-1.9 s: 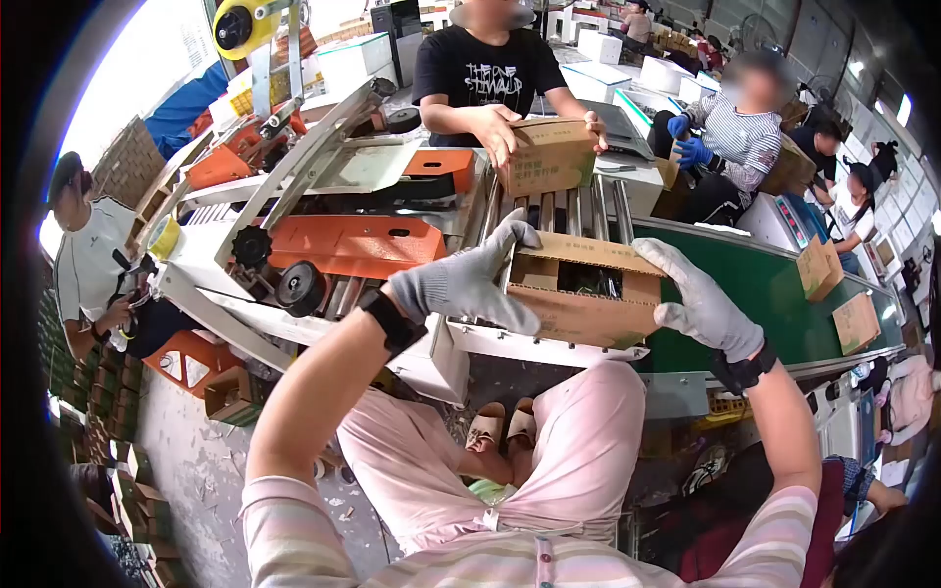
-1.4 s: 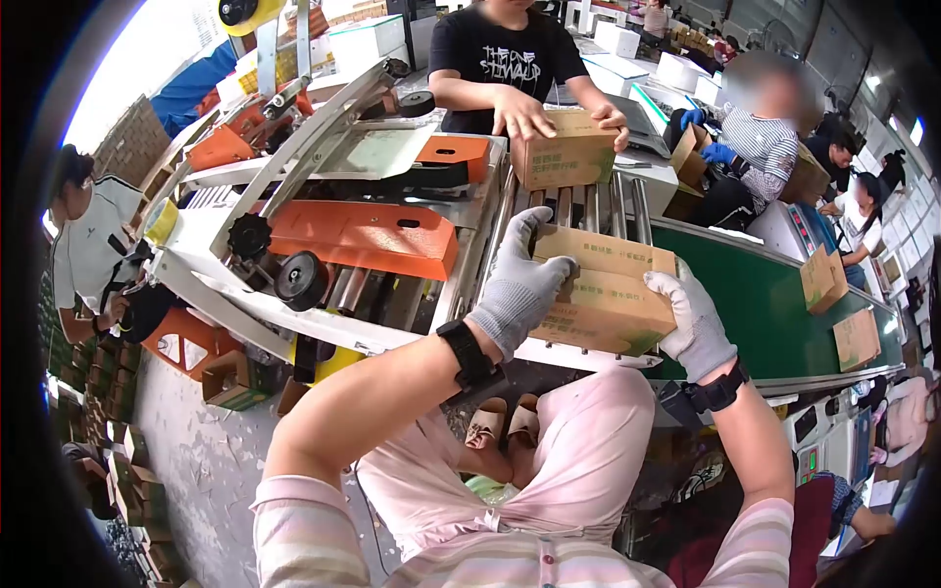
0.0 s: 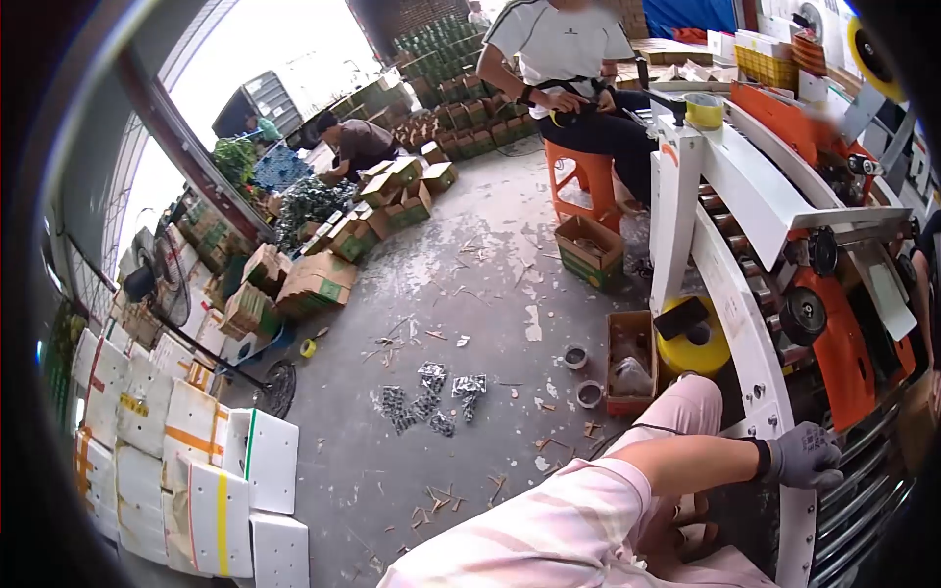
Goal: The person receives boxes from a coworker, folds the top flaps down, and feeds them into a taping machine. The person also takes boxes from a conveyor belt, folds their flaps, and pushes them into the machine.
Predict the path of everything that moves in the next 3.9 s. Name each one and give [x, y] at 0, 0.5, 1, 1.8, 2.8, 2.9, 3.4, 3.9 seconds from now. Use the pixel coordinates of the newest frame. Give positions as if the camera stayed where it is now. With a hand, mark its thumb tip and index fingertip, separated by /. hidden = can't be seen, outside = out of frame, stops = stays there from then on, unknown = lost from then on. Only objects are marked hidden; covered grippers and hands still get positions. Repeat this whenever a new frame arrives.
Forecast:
left hand: [830, 480]/[820, 472] [826, 486]/[814, 471] [828, 488]/[817, 471] [830, 477]/[814, 468] [848, 484]/[838, 488] [871, 492]/[875, 489] unknown

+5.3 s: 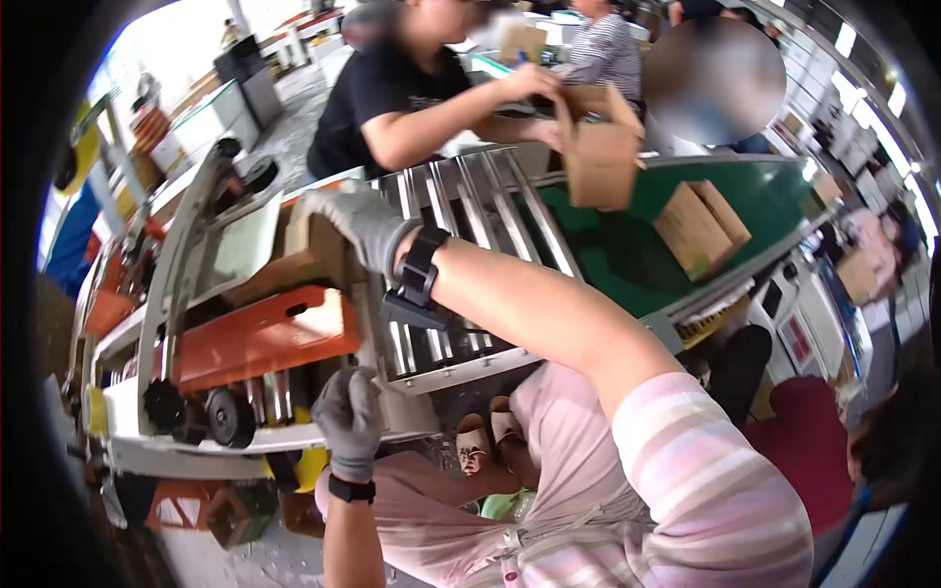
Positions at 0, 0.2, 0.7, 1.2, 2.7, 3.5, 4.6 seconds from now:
brown cardboard box: [294, 253] [271, 266] hidden hidden hidden hidden hidden
brown cardboard box: [701, 229] [701, 229] [669, 234] [600, 221] [487, 260] [233, 300] hidden
left hand: [357, 373]/[369, 375] [354, 372]/[368, 377] [364, 365]/[376, 376] [432, 287]/[403, 241] [420, 220]/[366, 212] [350, 387]/[335, 372] [361, 371]/[361, 390]
right hand: [313, 196]/[324, 196] [590, 149]/[581, 128] [696, 243]/[699, 250] [655, 213]/[639, 208] [540, 219]/[529, 196] [360, 197]/[368, 174] [561, 392]/[556, 386]

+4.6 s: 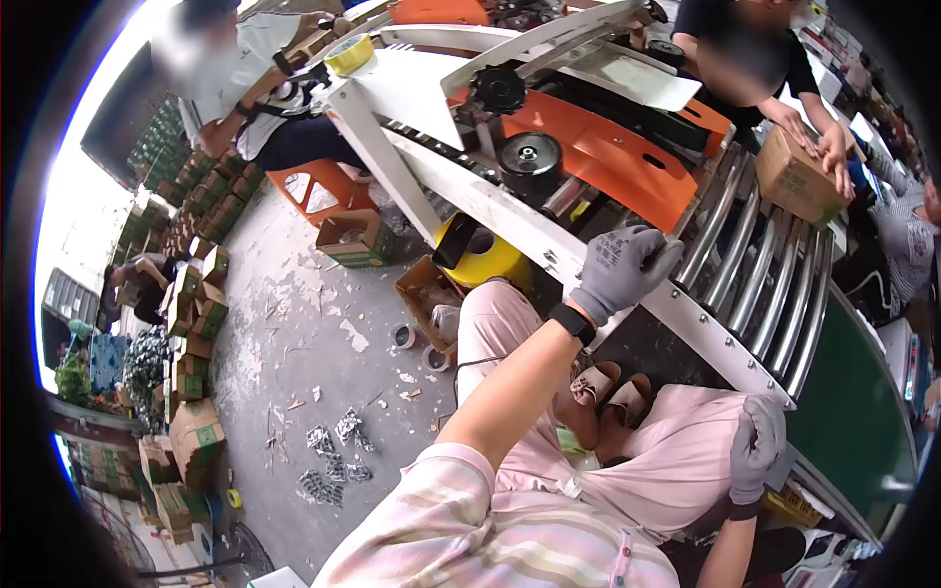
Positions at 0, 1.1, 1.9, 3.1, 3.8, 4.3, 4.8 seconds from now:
brown cardboard box: hidden [889, 368] [853, 293] [868, 322] [858, 332] [848, 329] [758, 171]
left hand: [676, 249]/[655, 260] [665, 241]/[632, 259] [654, 242]/[633, 263] [811, 289]/[835, 223] [826, 293]/[824, 259] [819, 285]/[791, 209] [701, 282]/[714, 246]
right hand: [746, 415]/[748, 408] [816, 411]/[820, 406] [839, 288]/[835, 329] [866, 352]/[867, 319] [856, 342]/[874, 319] [845, 338]/[854, 317] [781, 174]/[790, 168]

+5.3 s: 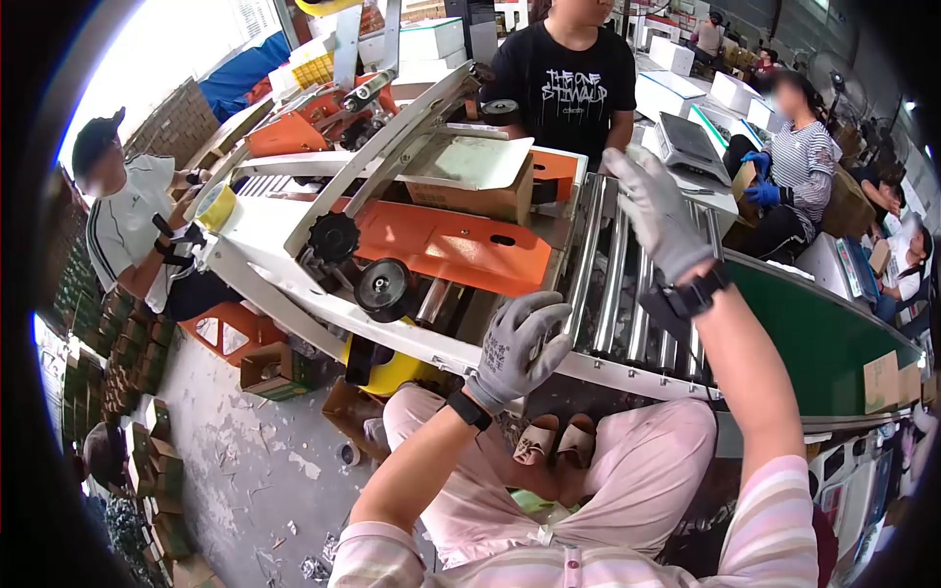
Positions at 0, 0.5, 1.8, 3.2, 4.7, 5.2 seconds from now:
brown cardboard box: [881, 382] [881, 382] [881, 382] [881, 382] [823, 368] [774, 319]
left hand: [566, 339]/[563, 309] [554, 326]/[547, 330] [543, 313]/[531, 339] [549, 315]/[536, 340] [542, 314]/[526, 336] [688, 278]/[674, 232]
right hand: [608, 154]/[628, 151] [689, 419]/[723, 376] [676, 438]/[694, 417] [675, 435]/[693, 413] [820, 392]/[819, 390] [784, 331]/[783, 317]

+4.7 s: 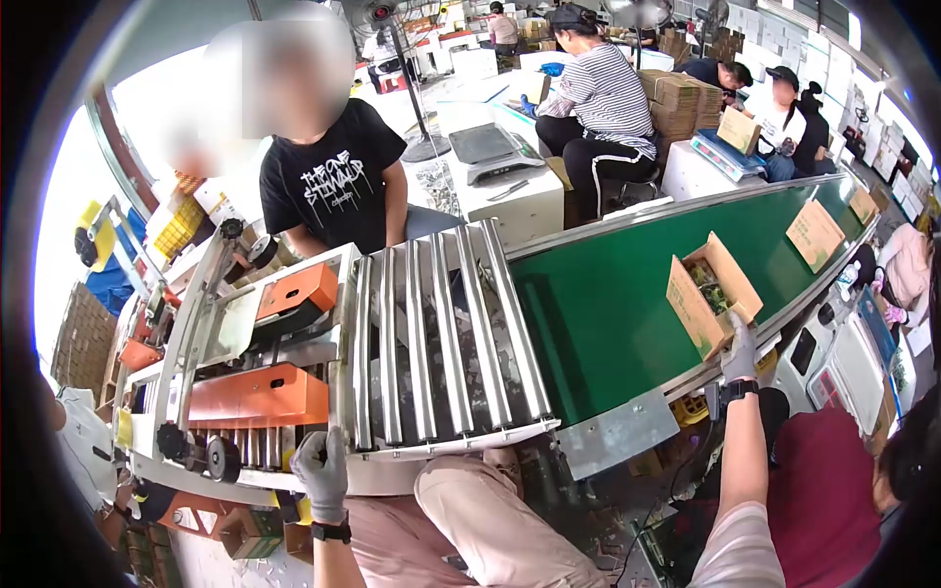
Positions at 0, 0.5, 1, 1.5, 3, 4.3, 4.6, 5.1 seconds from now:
brown cardboard box: [712, 295] [482, 361] [350, 422] [374, 411] [237, 355] hidden hidden hidden
left hand: [331, 430]/[329, 454] [364, 369]/[354, 320] [358, 397]/[342, 343] [365, 379]/[368, 359] [327, 433]/[339, 443] [329, 437]/[331, 452] [324, 440]/[329, 453] [332, 428]/[339, 453]
right hand: [731, 313]/[732, 310] [565, 332]/[562, 313] [503, 353]/[460, 320] [475, 362]/[473, 315] [409, 351]/[424, 298] outside/[440, 572] outside/[417, 572] [545, 513]/[532, 512]

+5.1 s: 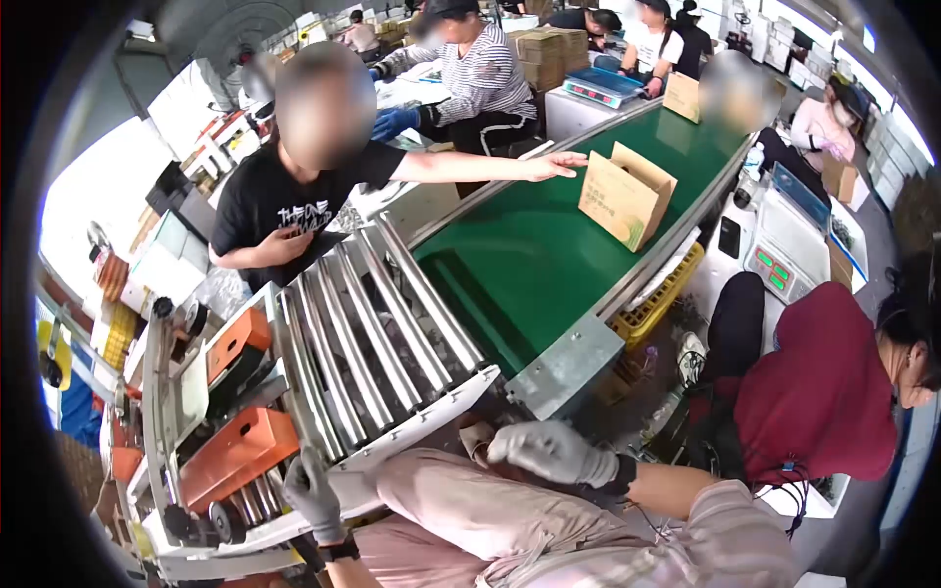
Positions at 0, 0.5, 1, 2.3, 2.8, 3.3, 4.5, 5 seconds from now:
brown cardboard box: hidden hidden hidden hidden hidden hidden [519, 206] [493, 205]
right hand: [513, 454]/[503, 458] [655, 211]/[646, 220] [570, 297]/[581, 282] [574, 345]/[573, 330] [549, 380]/[557, 354] [532, 403]/[542, 369] [561, 360]/[569, 344] [485, 212]/[525, 221]

